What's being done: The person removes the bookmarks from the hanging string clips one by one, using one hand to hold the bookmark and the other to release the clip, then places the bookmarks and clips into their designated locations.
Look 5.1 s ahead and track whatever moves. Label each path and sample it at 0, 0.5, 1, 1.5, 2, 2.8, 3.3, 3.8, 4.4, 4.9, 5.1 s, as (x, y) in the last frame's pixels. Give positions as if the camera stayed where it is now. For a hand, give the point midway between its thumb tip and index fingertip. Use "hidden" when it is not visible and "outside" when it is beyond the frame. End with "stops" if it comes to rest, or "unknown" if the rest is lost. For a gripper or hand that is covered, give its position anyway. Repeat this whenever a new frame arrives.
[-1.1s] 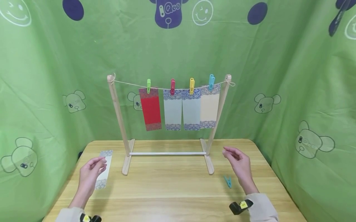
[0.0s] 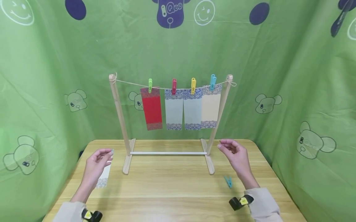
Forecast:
left hand: (121, 151) (125, 148) (128, 145) unknown
right hand: (228, 142) (224, 140) (220, 136) (216, 132) (211, 127) (203, 121) (198, 115) (192, 110) (184, 102) (178, 94) (176, 93)

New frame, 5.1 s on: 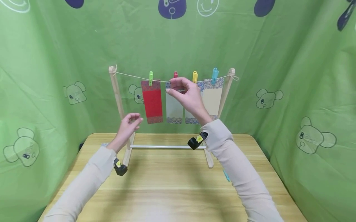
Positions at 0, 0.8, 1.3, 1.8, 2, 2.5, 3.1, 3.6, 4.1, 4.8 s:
left hand: (151, 117) (154, 117) (155, 118) (158, 118) (159, 119) (160, 121) (158, 123) stops
right hand: (178, 87) (172, 80) (166, 77) (165, 75) (164, 74) (162, 75) stops

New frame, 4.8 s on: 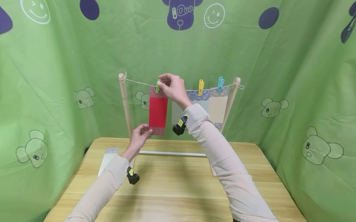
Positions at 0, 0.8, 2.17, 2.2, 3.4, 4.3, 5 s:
red bookmark: (158, 112) (157, 111) (152, 112) (152, 113) (149, 114) (146, 115) (143, 116)
green clothespin: (158, 86) (159, 83) (163, 81) (163, 81) (175, 86) (187, 96) (194, 104)
left hand: (161, 129) (159, 128) (155, 130) (155, 130) (152, 133) (149, 135) (147, 136)
right hand: (167, 81) (168, 79) (172, 77) (173, 78) (187, 82) (198, 91) (205, 99)

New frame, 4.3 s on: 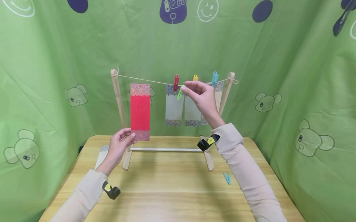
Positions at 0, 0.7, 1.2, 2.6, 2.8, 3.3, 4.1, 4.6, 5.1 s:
red bookmark: (140, 112) (137, 113) (135, 115) (122, 123) (121, 125) (118, 128) (107, 133) (105, 135) (102, 141)
green clothespin: (181, 93) (188, 100) (195, 104) (211, 113) (215, 115) (223, 121) (232, 130) (238, 139) (241, 145)
left hand: (144, 132) (141, 134) (139, 135) (128, 143) (127, 145) (123, 148) (113, 153) (111, 155) (107, 159)
right hand: (192, 87) (200, 95) (206, 98) (222, 109) (226, 110) (234, 117) (243, 127) (249, 135) (250, 140)

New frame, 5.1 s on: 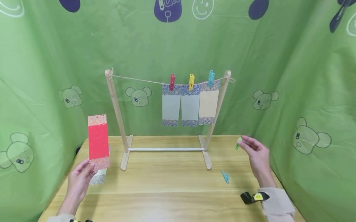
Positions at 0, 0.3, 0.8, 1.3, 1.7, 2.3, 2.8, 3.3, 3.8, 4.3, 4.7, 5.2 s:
red bookmark: (98, 142) (97, 145) (96, 149) (97, 151) (95, 153) (95, 156) (95, 157) (95, 160) (97, 162) (97, 164) (96, 164) (99, 166)
green clothespin: (238, 144) (239, 147) (241, 152) (242, 158) (242, 162) (242, 165) (242, 167) (243, 170) (241, 173) (240, 177) (239, 180) (238, 183)
left hand: (103, 160) (101, 163) (99, 165) (98, 167) (97, 168) (97, 171) (96, 172) (96, 174) (96, 176) (97, 178) stops
right hand: (247, 139) (248, 142) (249, 146) (250, 151) (250, 155) (250, 158) (250, 160) (250, 164) (249, 166) (247, 170) (246, 172) (245, 175)

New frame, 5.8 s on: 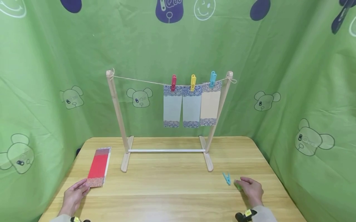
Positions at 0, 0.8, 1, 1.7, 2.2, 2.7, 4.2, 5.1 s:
left hand: (100, 180) (97, 182) (96, 182) (98, 177) (101, 172) (105, 163) (119, 149) (130, 140)
right hand: (246, 178) (246, 180) (246, 180) (248, 172) (249, 167) (249, 161) (243, 142) (239, 132)

